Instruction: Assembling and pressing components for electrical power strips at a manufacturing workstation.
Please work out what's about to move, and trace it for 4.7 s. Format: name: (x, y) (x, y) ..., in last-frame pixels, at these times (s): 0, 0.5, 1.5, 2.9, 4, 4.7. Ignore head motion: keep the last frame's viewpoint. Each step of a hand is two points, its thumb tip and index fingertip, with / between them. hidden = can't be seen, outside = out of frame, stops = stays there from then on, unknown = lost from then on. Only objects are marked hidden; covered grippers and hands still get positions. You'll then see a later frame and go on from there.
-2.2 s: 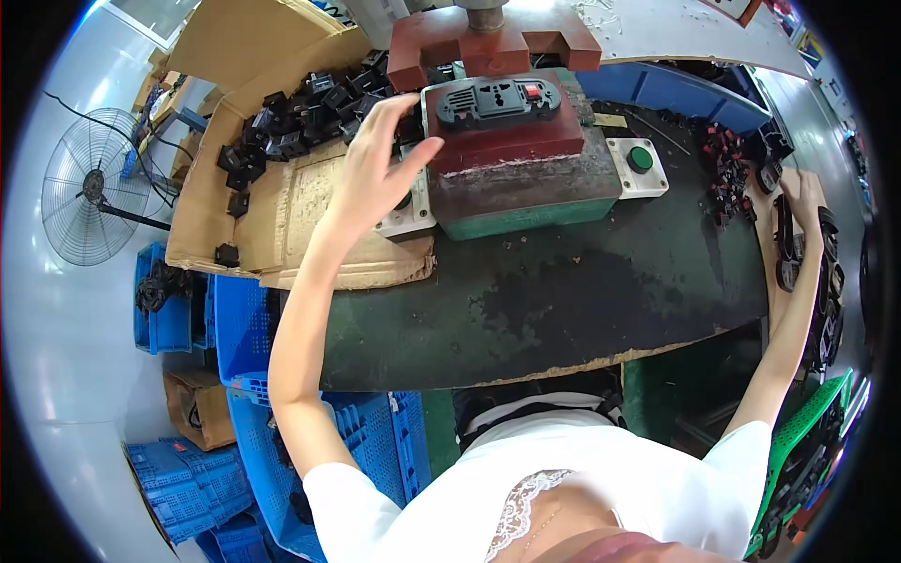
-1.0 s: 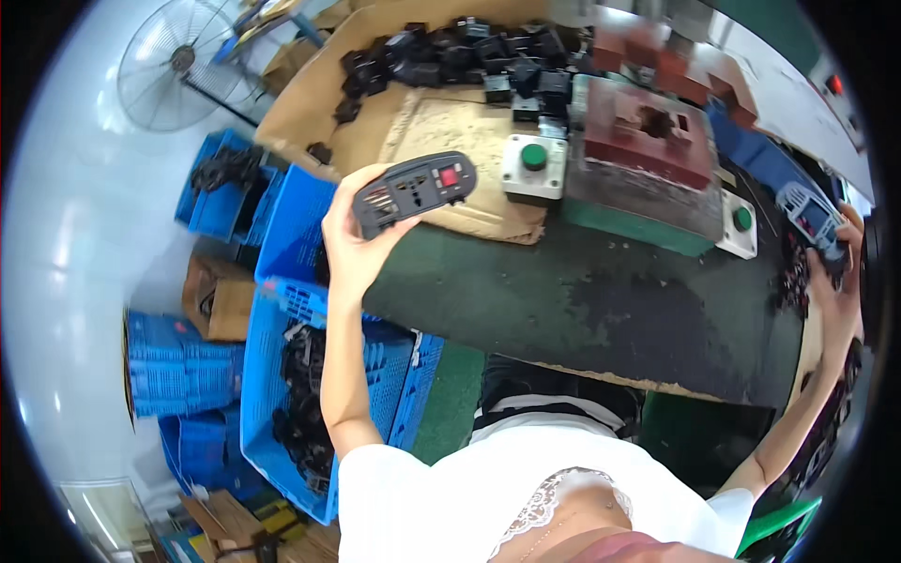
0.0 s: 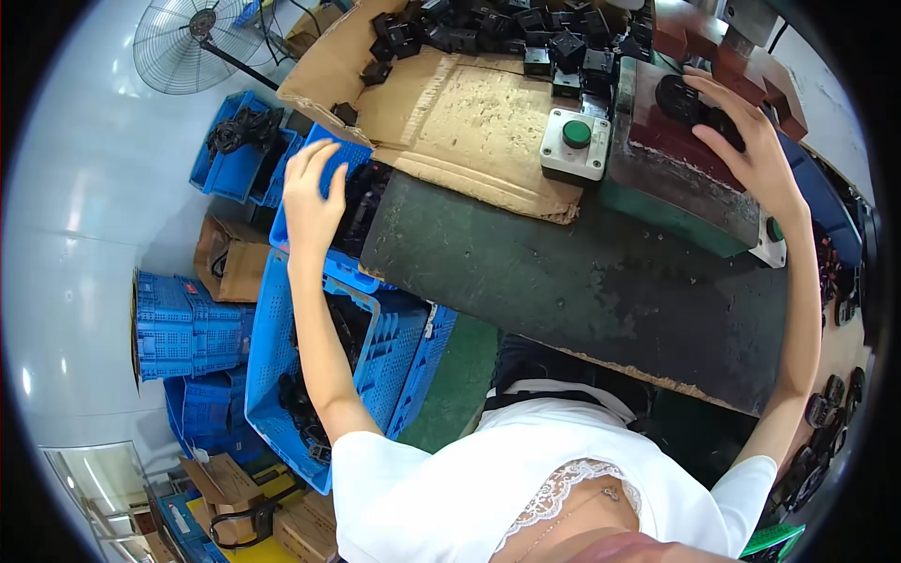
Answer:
black socket module: (343, 113) (372, 94) (425, 65) (664, 88) (693, 102) (693, 102)
red rocker switch: hidden hidden hidden (745, 126) (724, 116) (727, 116)
left hand: (340, 166)/(335, 147) (360, 123)/(355, 112) (434, 71)/(421, 64) (689, 109)/(692, 76) (578, 139)/(582, 132) (568, 147)/(577, 126)
right hand: (705, 127)/(694, 77) (764, 164)/(764, 112) (804, 221)/(806, 202) (747, 140)/(742, 114) (727, 125)/(726, 112) (730, 125)/(729, 102)

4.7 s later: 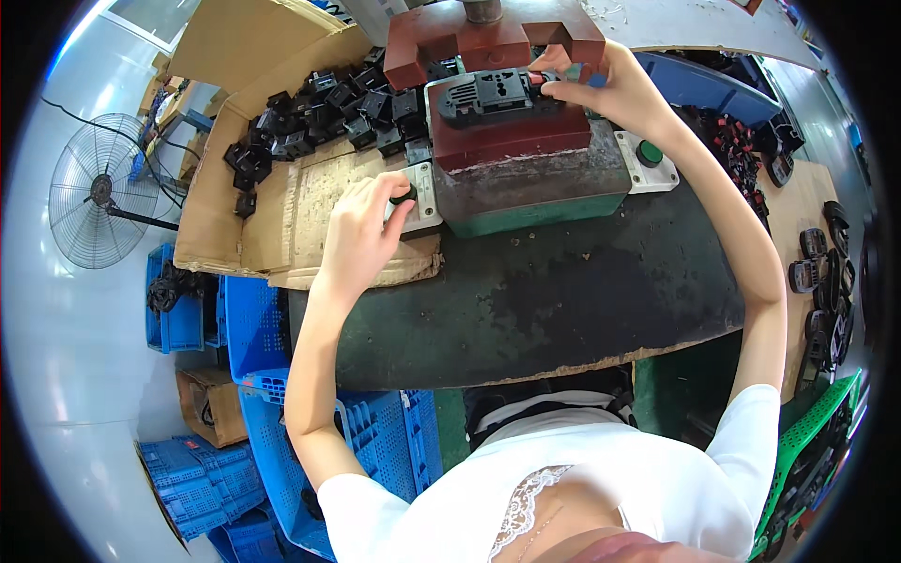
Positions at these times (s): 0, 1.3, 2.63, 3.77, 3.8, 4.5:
black power strip faceplate: (501, 97) (501, 97) (451, 152) hidden hidden hidden
black power strip faceplate: hidden hidden (803, 252) (500, 96) stops
black socket module: (501, 89) hidden (443, 153) hidden hidden hidden
red rocker switch: (542, 79) hidden (487, 140) hidden hidden hidden
left hand: (407, 203)/(402, 183) (405, 198)/(405, 193) (452, 181)/(428, 118) (234, 304)/(230, 304) (236, 284)/(232, 284) (257, 157)/(240, 150)
right hand: (549, 86)/(538, 64) (659, 166)/(668, 155) (799, 248)/(810, 252) (525, 114)/(485, 75) (519, 113)/(479, 77) (695, 104)/(677, 81)

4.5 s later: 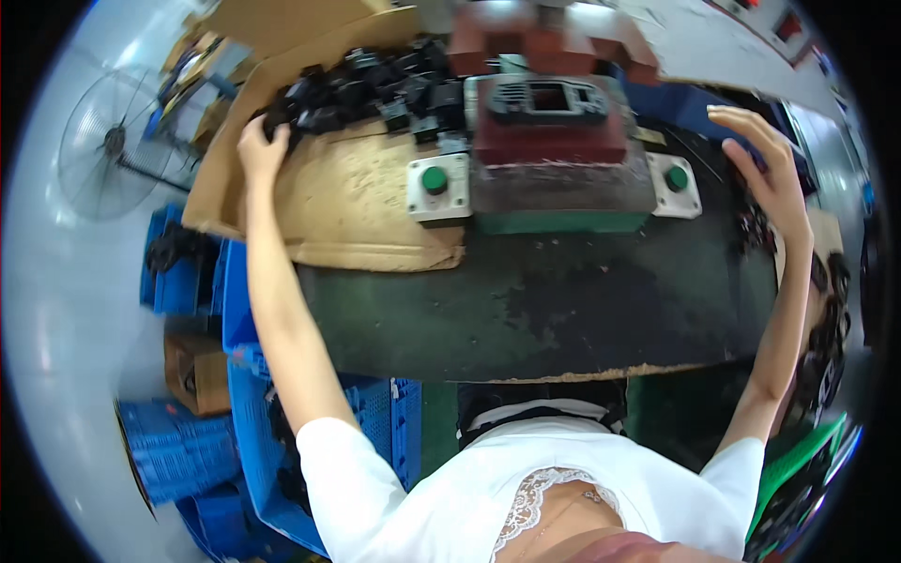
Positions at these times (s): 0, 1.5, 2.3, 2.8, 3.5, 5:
black power strip faceplate: (546, 100) (546, 100) (546, 100) (546, 100) (546, 100) (499, 148)
black power strip faceplate: (818, 272) (818, 272) (818, 272) (818, 272) (818, 272) (796, 219)
black socket module: (273, 124) (536, 91) (551, 93) (551, 93) hidden (485, 148)
red rocker switch: hidden hidden (589, 94) (589, 93) hidden (535, 136)
left hand: (284, 124)/(268, 114) (541, 107)/(533, 69) (497, 143)/(500, 105) (439, 195)/(439, 181) (446, 198)/(439, 186) (492, 182)/(477, 112)
right hand: (732, 143)/(718, 118) (644, 92)/(640, 70) (594, 103)/(585, 89) (695, 185)/(695, 170) (691, 193)/(690, 180) (793, 244)/(800, 236)

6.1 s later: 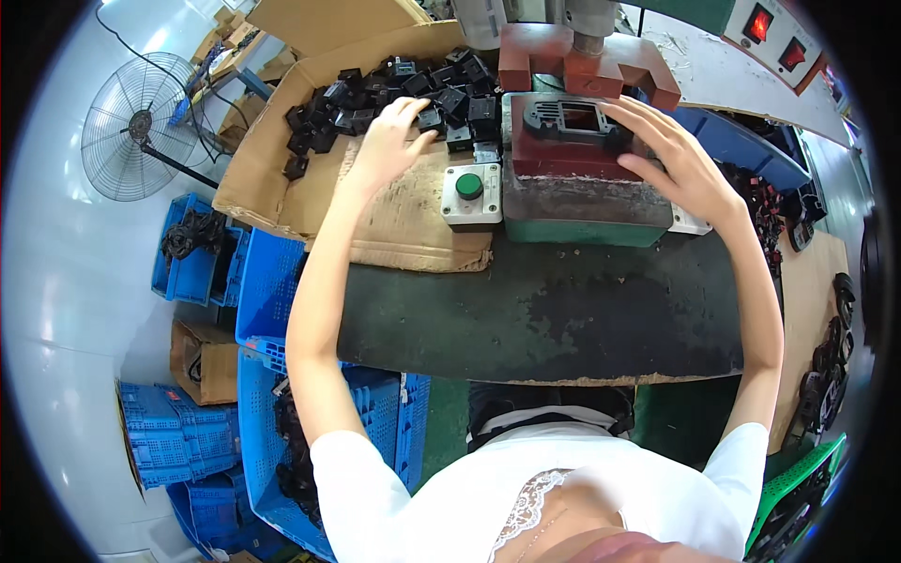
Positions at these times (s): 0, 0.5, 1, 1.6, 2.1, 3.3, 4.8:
black socket module: hidden (409, 74) (397, 76) (476, 95) (572, 108) stops
red rocker switch: hidden hidden hidden (757, 178) (619, 108) (610, 113) (609, 110)
left hand: (432, 134)/(427, 104) (412, 80)/(407, 68) (386, 65)/(392, 50) (495, 120)/(497, 68) (569, 124)/(562, 85) (580, 134)/(579, 92) unknown
right hand: (625, 160)/(608, 108) (803, 227)/(801, 219) (792, 224)/(790, 214) (763, 184)/(760, 166) (625, 119)/(616, 85) (619, 122)/(614, 108) (618, 124)/(609, 103)

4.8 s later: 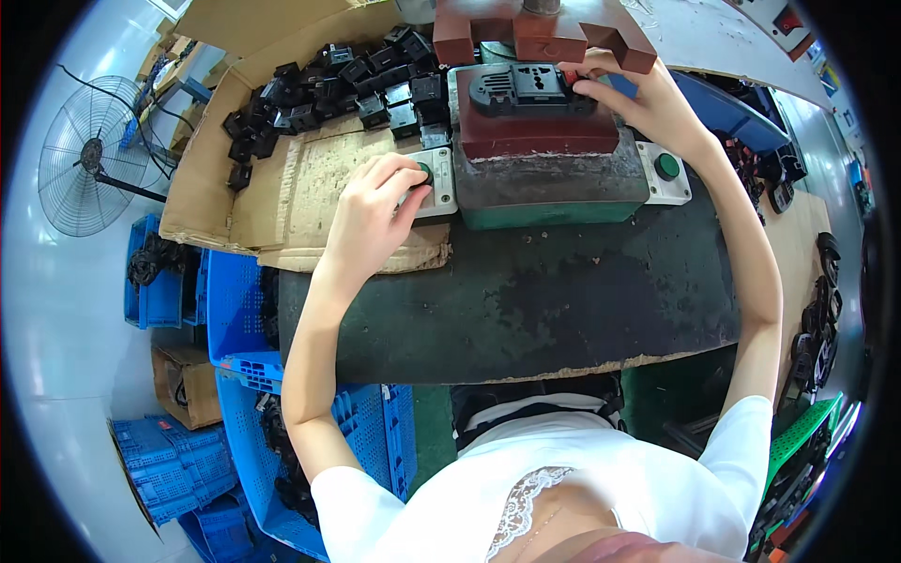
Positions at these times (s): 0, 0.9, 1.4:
right hand: (584, 93)/(572, 70) (674, 170)/(669, 150) (673, 183)/(671, 168)

